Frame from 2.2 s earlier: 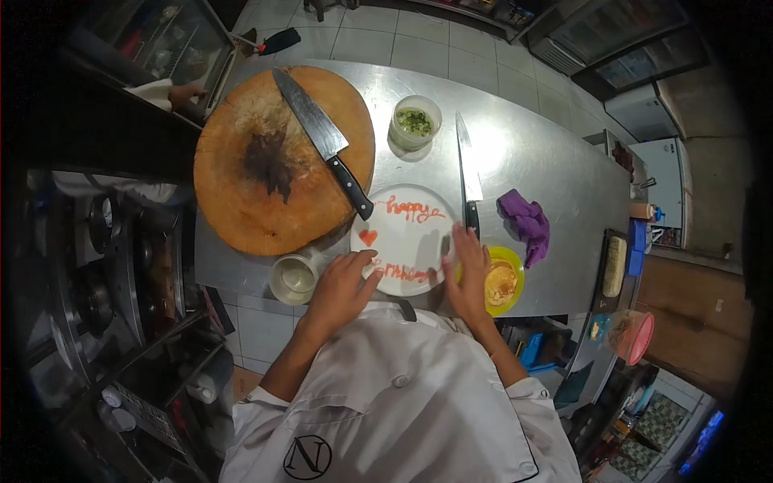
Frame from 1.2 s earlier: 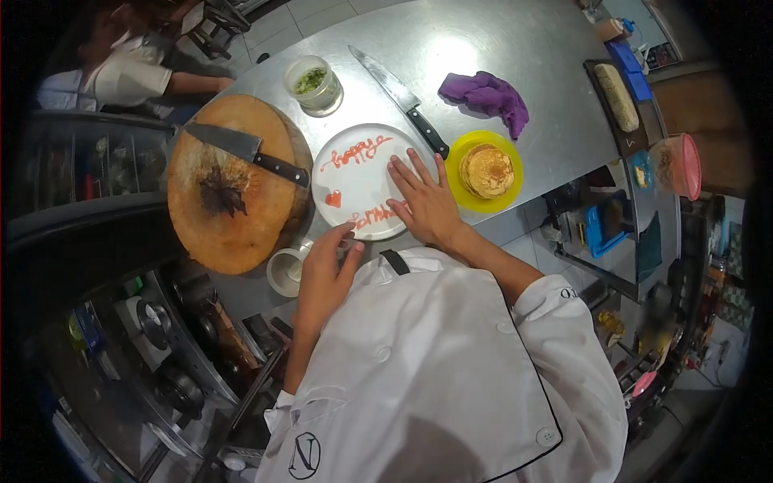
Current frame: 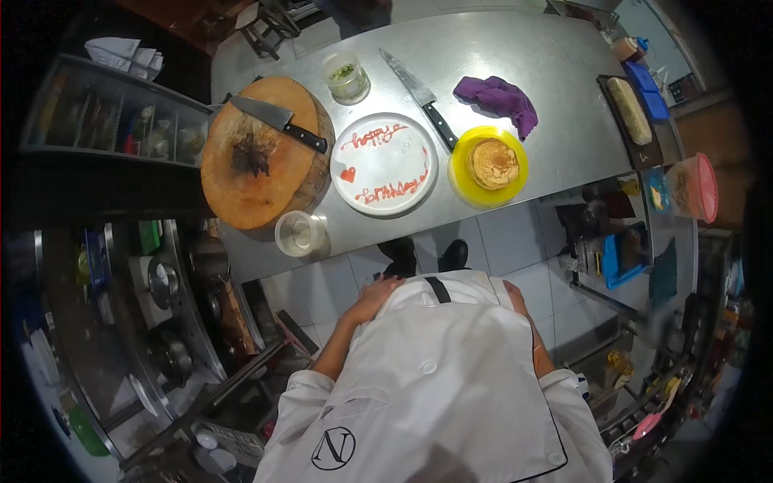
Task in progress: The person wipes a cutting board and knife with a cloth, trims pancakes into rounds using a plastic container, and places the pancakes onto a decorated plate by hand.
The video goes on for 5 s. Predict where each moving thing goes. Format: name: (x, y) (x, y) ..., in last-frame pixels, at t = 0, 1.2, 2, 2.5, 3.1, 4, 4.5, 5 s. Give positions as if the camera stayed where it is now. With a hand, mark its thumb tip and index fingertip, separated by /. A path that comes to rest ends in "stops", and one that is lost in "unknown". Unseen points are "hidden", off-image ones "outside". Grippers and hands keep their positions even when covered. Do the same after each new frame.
stack of pancakes: (493, 163) (493, 163) (488, 157) (490, 159) (491, 167) (388, 125) (235, 174) (222, 156)
left hand: (396, 284)/(402, 275) (364, 264)/(371, 239) (439, 202)/(440, 187) (484, 164)/(469, 151) (484, 165)/(467, 156) (357, 129)/(374, 124) (217, 170)/(223, 168) (211, 162)/(203, 161)
right hand: (497, 280)/(492, 279) (510, 183)/(519, 170) (493, 157)/(507, 130) (494, 154)/(505, 141) (486, 165)/(492, 149) (365, 123)/(374, 103) (225, 171)/(234, 165) (255, 187)/(260, 176)

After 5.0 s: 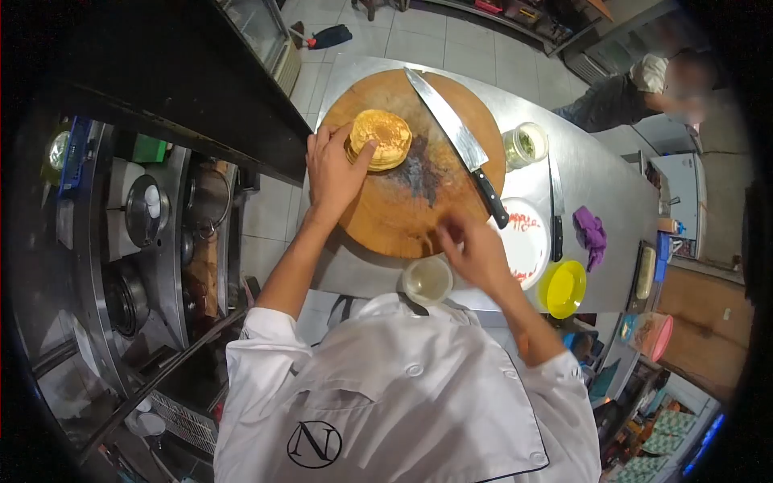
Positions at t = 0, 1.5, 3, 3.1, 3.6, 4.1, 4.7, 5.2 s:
golden pancake: hidden (497, 262) (524, 259) (531, 264) (418, 210) stops
empty clear plastic container: (426, 280) (426, 280) (426, 280) (426, 280) (426, 280) (434, 281) (514, 269) (534, 254)
left hand: (372, 142)/(352, 127) (502, 254)/(504, 230) (446, 241)/(445, 227) (450, 247)/(450, 232) (379, 210)/(371, 197) (383, 236)/(380, 225) (499, 273)/(488, 240) (460, 269)/(454, 234)
right hand: (439, 227)/(444, 216) (511, 270)/(503, 247) (536, 255)/(535, 246) (541, 260)/(539, 245) (472, 225)/(476, 205) (449, 300)/(443, 279) (514, 293)/(531, 257) (529, 268)/(558, 238)

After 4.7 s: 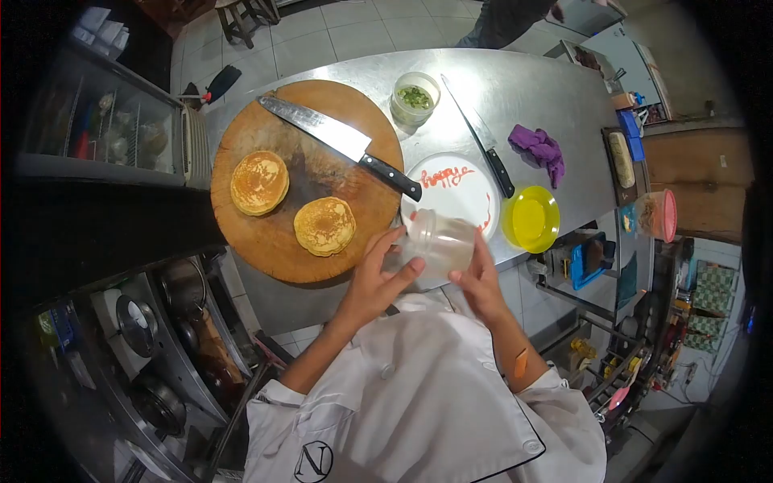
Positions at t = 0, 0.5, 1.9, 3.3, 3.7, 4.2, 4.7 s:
empty clear plastic container: (440, 243) (469, 208) (478, 208) (471, 200) (470, 199) (470, 199) (477, 195)
left hand: (416, 259)/(400, 225) (379, 270)/(359, 237) (478, 226)/(468, 185) (468, 226)/(455, 180) (468, 226)/(454, 179) stops
right hand: (447, 271)/(459, 217) (470, 225)/(489, 178) (470, 229)/(500, 195) (461, 224)/(491, 190) (462, 225)/(489, 189) (462, 225)/(488, 189) (483, 230)/(511, 188)

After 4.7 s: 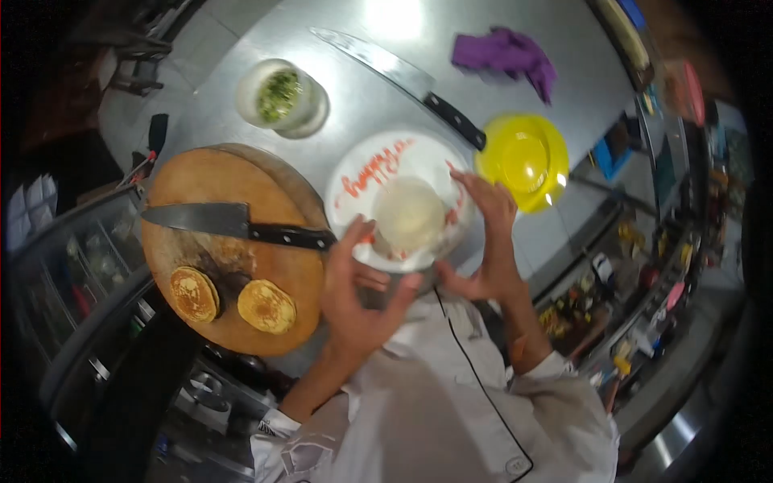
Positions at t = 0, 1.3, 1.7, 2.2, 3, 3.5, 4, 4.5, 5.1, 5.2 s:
empty clear plastic container: (408, 215) (540, 241) (264, 378) (241, 358) (244, 351) (242, 366) (251, 347) (248, 339) stops
left hand: (412, 273)/(356, 217) (264, 363)/(239, 347) (247, 347)/(234, 338) (251, 346)/(230, 337) (243, 346)/(227, 338) (237, 351)/(227, 345) (234, 357)/(230, 348) (226, 356)/(217, 348) (232, 346)/(226, 343) (232, 347)/(226, 344)
right hand: (438, 255)/(464, 178) (626, 263)/(543, 192) (288, 394)/(226, 356) (261, 366)/(203, 349) (263, 360)/(209, 343) (248, 374)/(201, 353) (251, 354)/(231, 343) (255, 348)/(235, 336) stops

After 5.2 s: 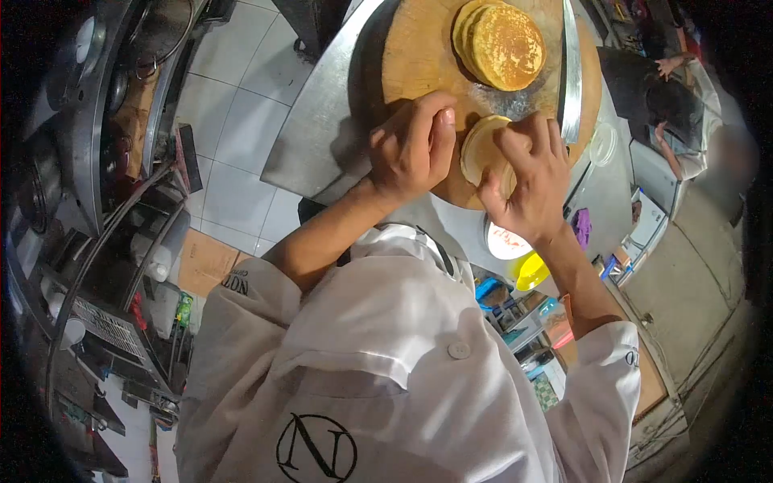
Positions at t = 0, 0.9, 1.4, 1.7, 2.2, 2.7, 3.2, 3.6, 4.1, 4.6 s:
golden pancake: hidden hidden hidden hidden hidden hidden hidden (610, 111) (523, 50) (519, 106)
empty clear plastic container: (494, 157) (488, 151) (494, 154) (540, 181) (522, 175) (535, 168) (602, 162) (557, 131) (457, 153) (408, 162)
ring of pancake trimming: hidden hidden hidden hidden (507, 109) (592, 104) stops
left hand: (444, 109)/(445, 96) (453, 115)/(451, 99) (462, 125)/(452, 94) (516, 223)/(572, 149) (502, 194)/(560, 147) (515, 188)/(572, 141) (579, 183)/(634, 133) (543, 169)/(598, 55) (467, 190)/(468, 64) (436, 196)/(399, 60)
right hand: (489, 171)/(499, 135) (481, 156)/(497, 121) (490, 150)/(521, 105) (585, 172)/(591, 150) (567, 150)/(575, 147) (623, 152)/(638, 144) (571, 214)/(581, 204) (487, 188)/(500, 170) (549, 65)/(558, 52) (566, 123)/(581, 113)

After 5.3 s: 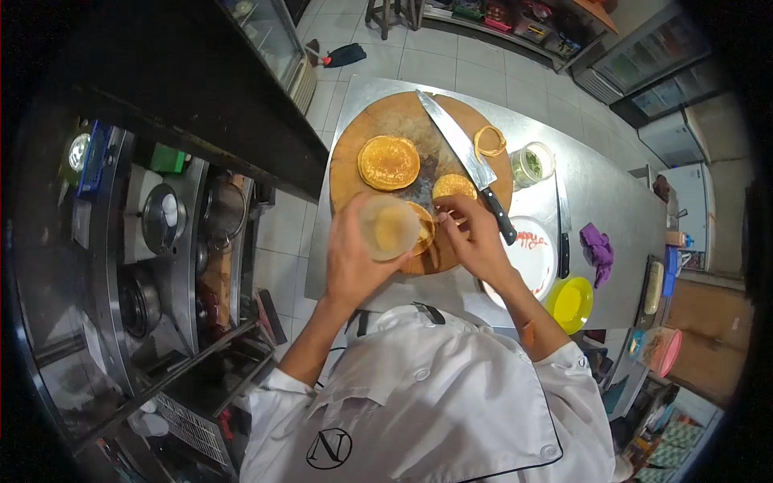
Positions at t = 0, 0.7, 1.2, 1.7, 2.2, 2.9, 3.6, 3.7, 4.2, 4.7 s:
empty clear plastic container: (388, 228) (403, 226) (403, 227) (408, 228) (390, 238) (384, 235) (387, 234) (386, 235) (380, 237) (377, 237)
left hand: (406, 249)/(364, 190) (402, 254)/(363, 197) (402, 257)/(373, 202) (414, 254)/(396, 197) (410, 254)/(383, 205) (411, 254)/(360, 205) stops
right hand: (439, 223)/(439, 202) (405, 252)/(411, 189) (407, 253)/(411, 192) (421, 208)/(427, 172) (376, 223)/(372, 205) (390, 255)/(380, 231) (394, 252)/(380, 231) (392, 254)/(379, 232) (384, 250)/(371, 223) (383, 252)/(369, 223)

